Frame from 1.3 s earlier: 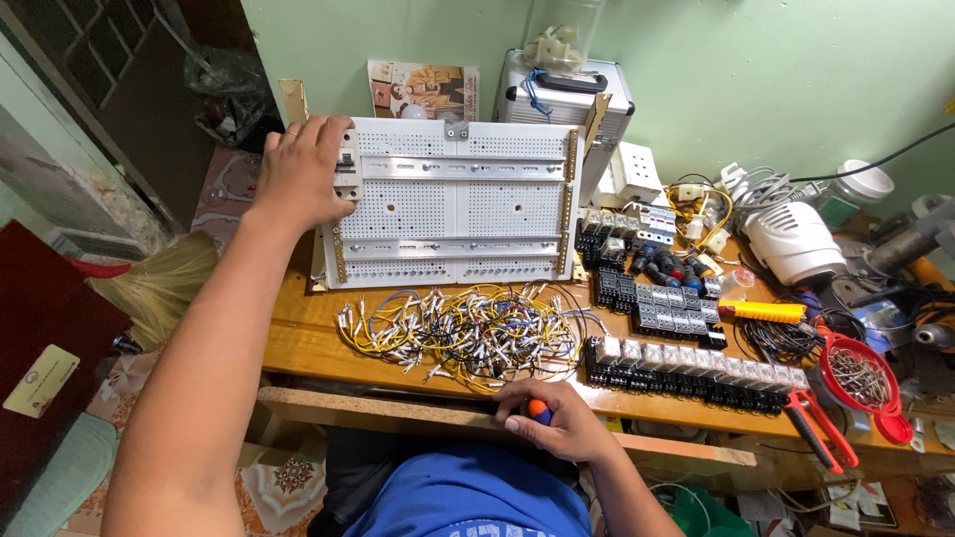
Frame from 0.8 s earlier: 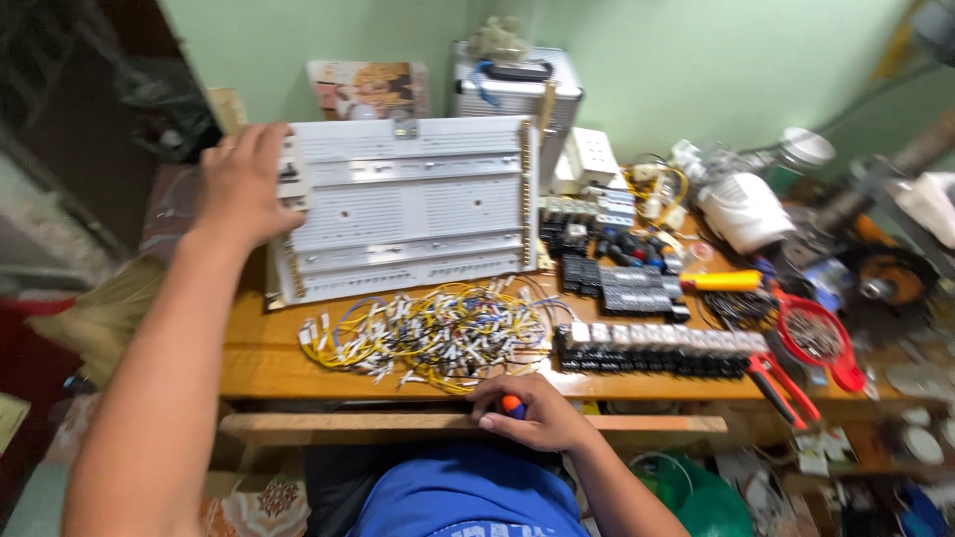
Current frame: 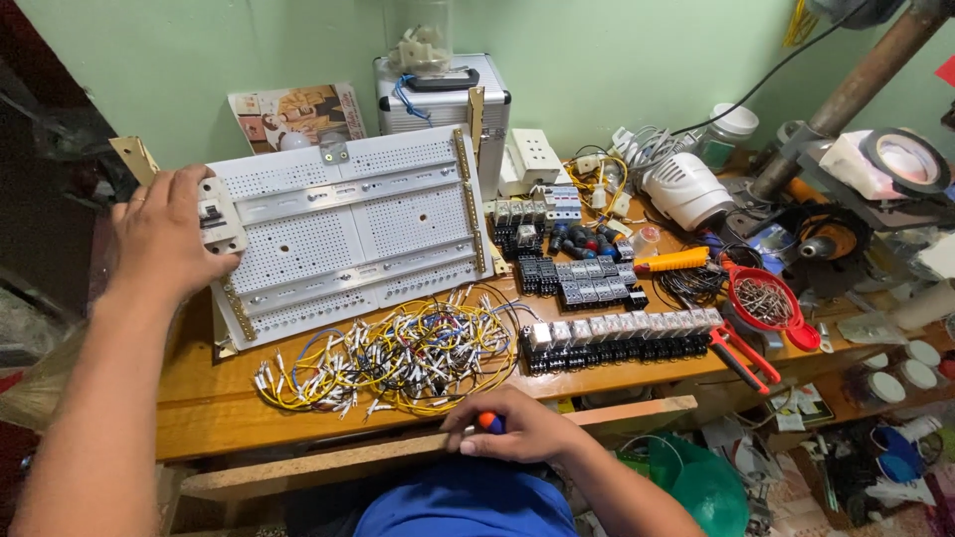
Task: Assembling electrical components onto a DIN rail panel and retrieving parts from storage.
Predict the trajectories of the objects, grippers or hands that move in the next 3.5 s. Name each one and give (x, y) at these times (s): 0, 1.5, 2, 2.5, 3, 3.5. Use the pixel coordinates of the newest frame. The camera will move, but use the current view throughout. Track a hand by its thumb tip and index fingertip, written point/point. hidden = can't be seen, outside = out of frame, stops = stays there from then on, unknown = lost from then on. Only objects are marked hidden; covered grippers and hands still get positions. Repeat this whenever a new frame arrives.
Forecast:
orange and blue screwdriver: (489, 422) hidden (647, 160) (646, 155) hidden hidden
white socket box: (533, 155) (530, 141) (589, 132) (611, 166) (610, 180) (621, 172)
right hand: (460, 448)/(444, 433) (529, 145)/(553, 131) (605, 119)/(616, 136) (625, 164)/(637, 155) (611, 200)/(629, 179) (564, 172)/(557, 167)

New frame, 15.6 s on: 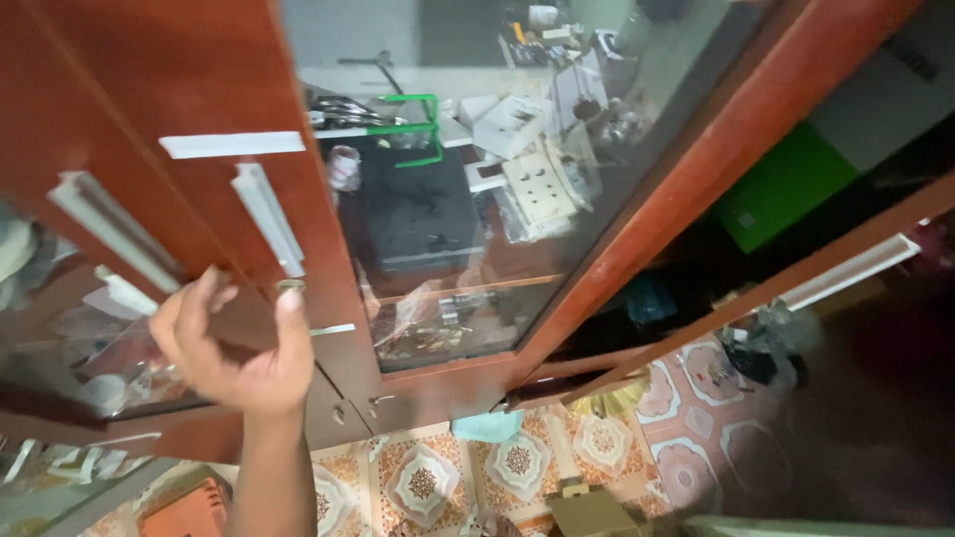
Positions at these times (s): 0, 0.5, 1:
wood-framed glass cabinet door: (492, 179) (480, 174) (467, 228)
left hand: (289, 288)/(205, 270) (311, 239)/(283, 267) (311, 375)/(282, 392)

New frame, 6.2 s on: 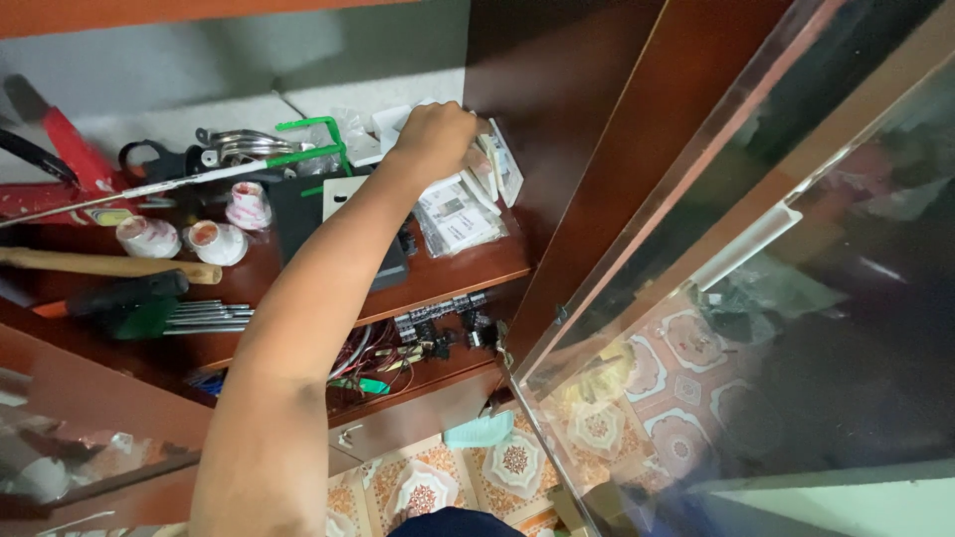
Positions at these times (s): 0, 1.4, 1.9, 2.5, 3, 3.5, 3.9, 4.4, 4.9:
orange and blue screwdriver: hidden hidden hidden hidden (530, 442) (428, 245) (408, 221) hidden hidden
socket plate in clear plastic bag: hidden hidden (468, 173) (445, 156) (379, 144) (338, 418) (312, 428) (333, 417) (366, 393)
left hand: (486, 162)/(470, 146) (451, 250)/(496, 162) (432, 170)/(460, 151) (402, 140)/(431, 140) (326, 134)/(304, 111) (291, 432)/(281, 399) (265, 441)/(257, 414) (286, 426)/(282, 397) (322, 413)/(313, 383)

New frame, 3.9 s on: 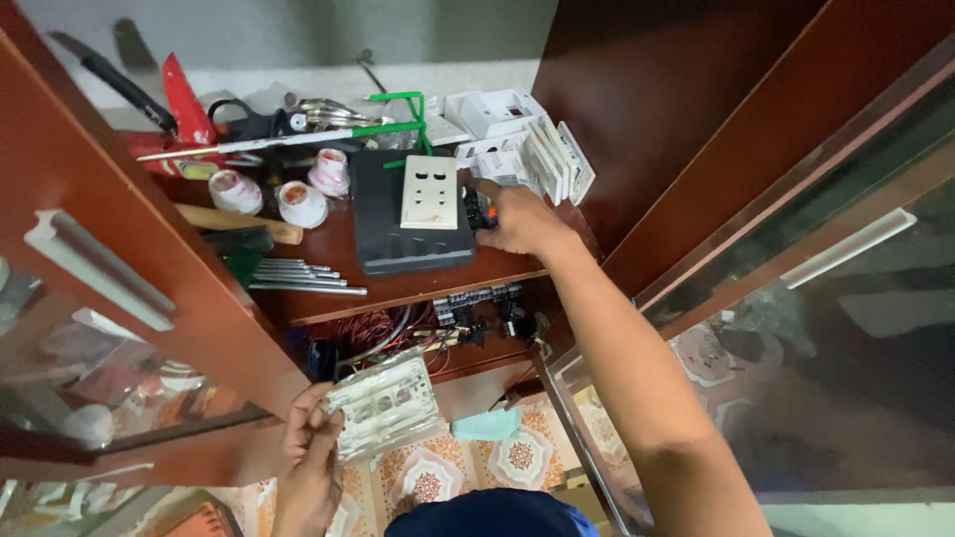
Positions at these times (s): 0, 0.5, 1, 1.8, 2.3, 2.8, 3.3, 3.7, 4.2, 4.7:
orange and blue screwdriver: (489, 213) hidden hidden hidden hidden hidden (516, 238) (500, 330) (493, 391) (485, 382)
socket plate in clear plastic bag: (382, 406) (399, 398) (429, 378) (465, 377) (469, 390) (472, 372) (474, 351) (475, 349) (471, 347) (458, 351)
small black terminal blocks: (473, 207) (477, 217) (480, 226) (487, 226) (485, 217) (484, 226) (492, 237) (475, 315) (476, 367) (455, 371)
left hand: (339, 415)/(330, 387) (355, 402)/(352, 374) (388, 392)/(380, 363) (438, 397)/(419, 377) (451, 419)/(434, 367) (471, 414)/(437, 366) (444, 353)/(448, 338) (474, 327)/(464, 305) (473, 364)/(458, 330) (434, 360)/(447, 352)
right hand: (479, 239)/(470, 182) (480, 240)/(469, 204) (491, 239)/(485, 220) (484, 236)/(489, 223) (483, 232)/(482, 206) (487, 242)/(485, 221) (490, 248)/(486, 229) (468, 335)/(470, 310) (465, 389)/(475, 358) (447, 376)/(457, 362)

